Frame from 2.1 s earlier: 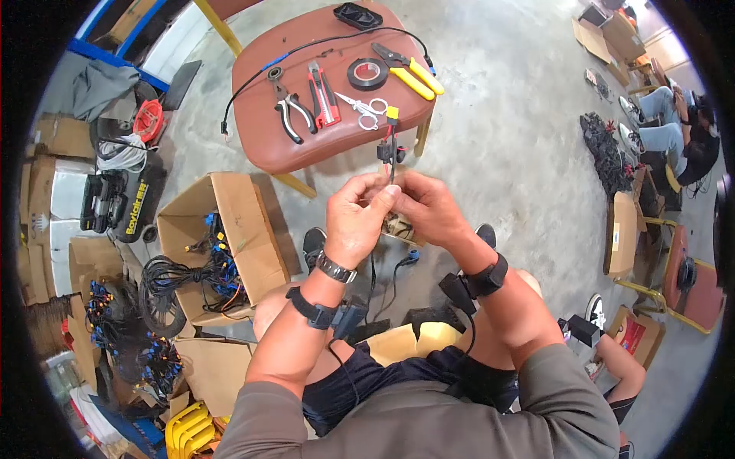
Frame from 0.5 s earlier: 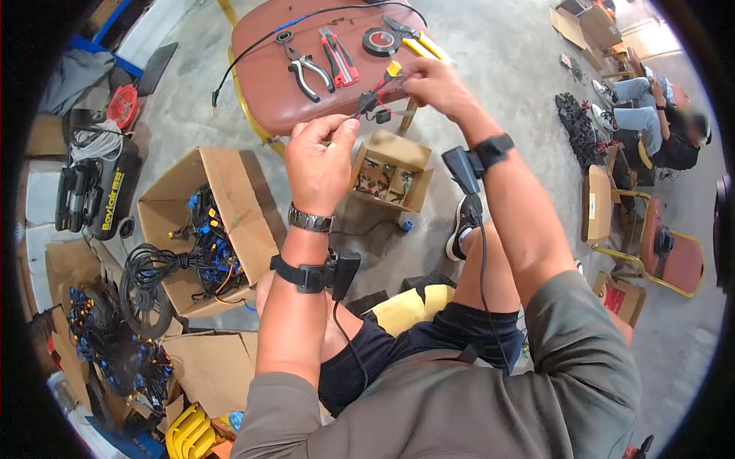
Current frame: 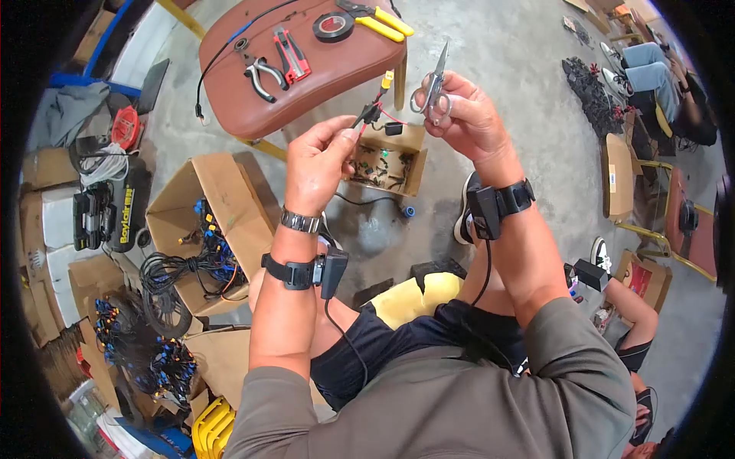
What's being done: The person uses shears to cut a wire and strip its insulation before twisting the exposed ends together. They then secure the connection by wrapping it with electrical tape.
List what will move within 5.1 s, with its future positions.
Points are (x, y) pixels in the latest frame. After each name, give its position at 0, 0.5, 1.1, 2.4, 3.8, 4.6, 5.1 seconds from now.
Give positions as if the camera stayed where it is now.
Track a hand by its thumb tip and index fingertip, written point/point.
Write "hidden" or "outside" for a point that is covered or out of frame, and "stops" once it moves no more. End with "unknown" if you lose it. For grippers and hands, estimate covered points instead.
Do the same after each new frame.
black cable with yellow connector and red wires: (370, 114) (369, 114) (384, 119) (389, 135) (361, 125) (352, 124) (363, 146)
small silver scissors: (434, 88) (434, 99) (424, 93) (420, 95) (404, 119) (399, 131) (402, 164)
left hand: (352, 129)/(358, 124) (361, 136)/(359, 134) (374, 140)/(371, 137) (370, 144)/(370, 132) (373, 142)/(369, 124) (366, 147)/(340, 113) (369, 175)/(352, 137)
right hand: (446, 98)/(427, 80) (427, 113)/(418, 102) (411, 112)/(406, 97) (416, 105)/(411, 97) (392, 136)/(392, 124) (405, 146)/(387, 141) (407, 178)/(399, 180)

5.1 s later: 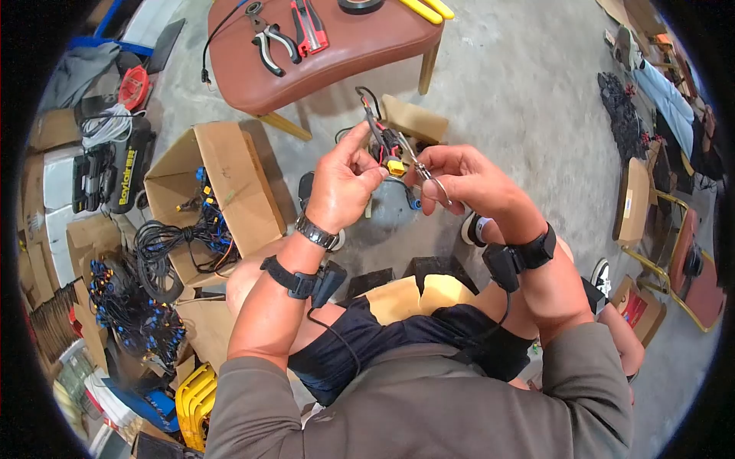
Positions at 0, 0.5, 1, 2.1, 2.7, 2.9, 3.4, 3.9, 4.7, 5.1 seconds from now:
black cable with yellow connector and red wires: (379, 138) (385, 143) (380, 125) (381, 129) (382, 130) (382, 128) (375, 135) (365, 132) (370, 122) (371, 125)
small silver scissors: (421, 171) (410, 193) (399, 183) (403, 177) (398, 175) (400, 174) (396, 179) (393, 181) (390, 166) (394, 167)
left hand: (382, 172)/(368, 126) (374, 168)/(373, 126) (386, 163)/(368, 115) (386, 163)/(366, 116) (386, 170)/(370, 120) (386, 170)/(370, 120) (357, 125)/(381, 130) (347, 120)/(363, 141) (347, 114)/(363, 122) (346, 115)/(366, 122)
right hand: (425, 190)/(415, 187) (418, 210)/(406, 214) (403, 208)/(395, 197) (401, 191)/(394, 182) (395, 191)/(394, 186) (396, 190)/(394, 186) (398, 197)/(391, 194) (409, 200)/(387, 197) (407, 190)/(384, 190) (409, 186)/(393, 191)

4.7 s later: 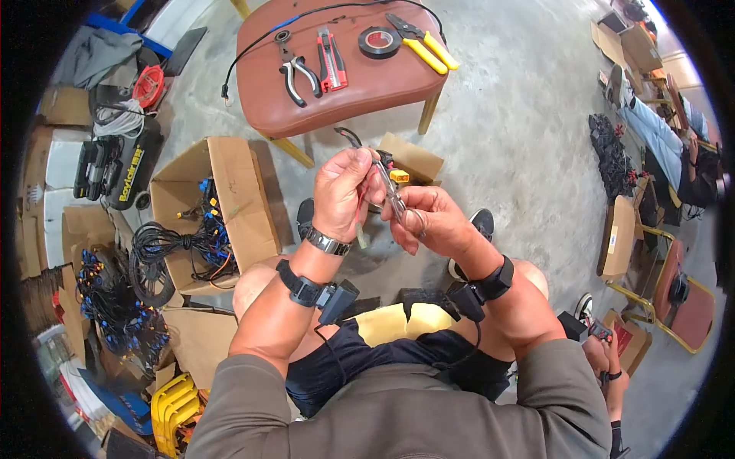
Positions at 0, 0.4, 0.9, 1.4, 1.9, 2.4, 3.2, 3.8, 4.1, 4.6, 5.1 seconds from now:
black cable with yellow connector and red wires: (380, 160) (381, 161) (385, 163) (379, 167) (383, 166) (378, 165) (381, 158) (378, 165) (379, 170) (382, 177) (385, 178)
small silver scissors: (394, 197) (398, 199) (402, 202) (394, 211) (395, 207) (398, 207) (393, 196) (407, 202) (412, 211) (411, 207) (412, 202)
left hand: (362, 150)/(374, 158) (361, 151)/(376, 159) (375, 156)/(383, 168) (373, 158)/(376, 174) (375, 157)/(392, 163) (373, 163)/(385, 170) (375, 156)/(387, 166) (384, 175)/(382, 186) (385, 182)/(384, 189) (388, 186)/(387, 193) (391, 192)/(394, 176)
right hand: (407, 218)/(387, 217) (409, 215)/(394, 219) (409, 217)/(395, 221) (401, 230)/(394, 238) (397, 227)/(383, 226) (405, 227)/(389, 225) (391, 211)/(387, 221) (413, 219)/(406, 204) (416, 227)/(402, 198) (417, 222)/(399, 214) (419, 211)/(408, 213)

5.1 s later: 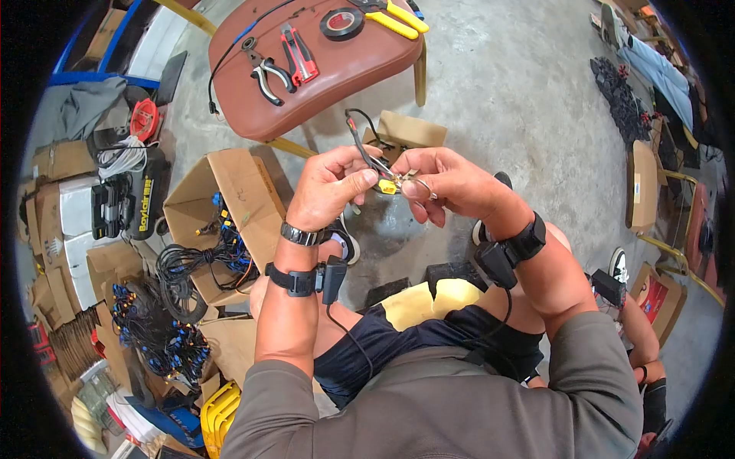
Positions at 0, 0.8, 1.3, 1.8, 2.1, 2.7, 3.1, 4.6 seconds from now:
black cable with yellow connector and red wires: (369, 158) (370, 155) (364, 159) (366, 161) (366, 159) (369, 161) (364, 164) (381, 147)
small silver scissors: (396, 178) (395, 184) (393, 193) (394, 199) (393, 199) (394, 201) (398, 197) (402, 152)
left hand: (376, 172)/(379, 155) (370, 170)/(385, 165) (363, 185)/(376, 177) (365, 186)/(375, 179) (365, 185)/(379, 174) (367, 187)/(382, 176) (364, 189)/(376, 178) (374, 153)/(386, 158)
right hand: (403, 187)/(397, 190) (402, 199)/(390, 204) (404, 207)/(398, 216) (402, 219)/(397, 218) (400, 216)/(392, 217) (399, 220)/(391, 218) (406, 212)/(404, 221) (406, 161)/(398, 134)

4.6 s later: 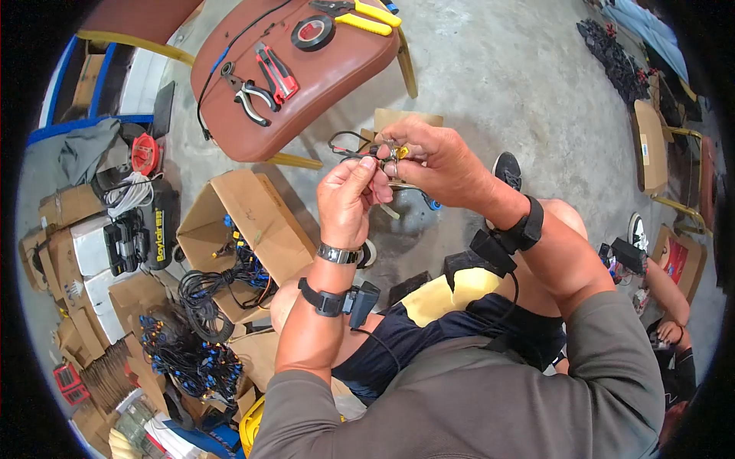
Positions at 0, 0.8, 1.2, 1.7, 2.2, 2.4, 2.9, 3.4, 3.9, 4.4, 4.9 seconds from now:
black cable with yellow connector and red wires: (370, 153) (380, 164) (381, 158) (375, 159) (368, 151) (367, 152) (367, 156) (375, 162) (411, 171) (326, 143) (257, 142)
small silver scissors: (392, 155) (410, 131) (404, 147) (398, 150) (411, 121) (407, 126) (397, 139) (404, 142) (410, 136) (393, 105) (340, 73)
left hand: (365, 160)/(378, 163) (378, 173)/(374, 183) (376, 164)/(380, 174) (381, 168)/(381, 160) (367, 163)/(369, 153) (365, 164)/(368, 153) (365, 168)/(370, 156) (348, 159)/(347, 158) (415, 201)/(420, 197) (339, 160)/(342, 154) (278, 155)/(286, 148)
right hand: (397, 163)/(385, 138) (402, 150)/(395, 132) (402, 156)/(397, 137) (400, 159)/(394, 134) (409, 141)/(402, 123) (404, 149)/(396, 132) (397, 160)/(382, 147) (404, 166)/(398, 156) (419, 161)/(410, 148) (399, 126)/(396, 112) (348, 83)/(349, 67)

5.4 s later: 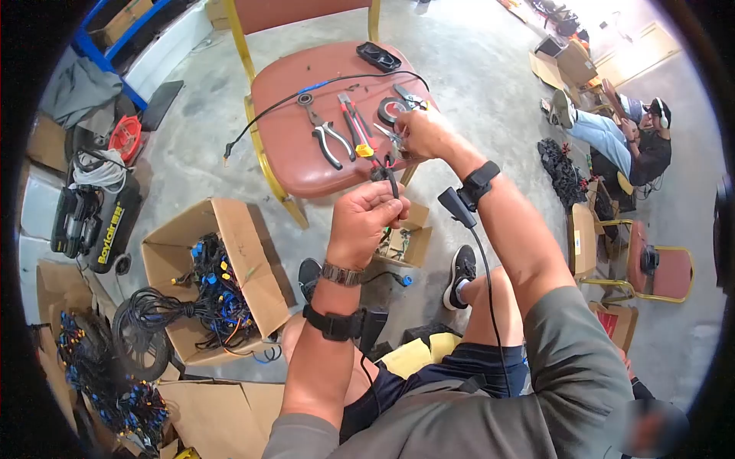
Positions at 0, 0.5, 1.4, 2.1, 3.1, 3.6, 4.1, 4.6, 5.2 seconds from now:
black cable with yellow connector and red wires: (382, 172) (418, 191) (454, 204) (433, 194) (438, 204) (437, 201) (429, 201) (434, 213) (435, 228)
left hand: (397, 201)/(400, 187) (429, 212)/(431, 203) (449, 217)/(444, 219) (433, 208)/(430, 210) (435, 218)/(431, 214) (433, 219)/(431, 214) (432, 217)/(429, 213) (425, 224)/(421, 220) (423, 224)/(423, 218)
right hand: (407, 138)/(402, 131) (435, 187)/(425, 178) (479, 214)/(473, 210) (457, 208)/(452, 206) (458, 193)/(453, 194) (457, 191)/(453, 194) (455, 192)/(453, 174) (451, 208)/(443, 200) (453, 228)/(449, 229)

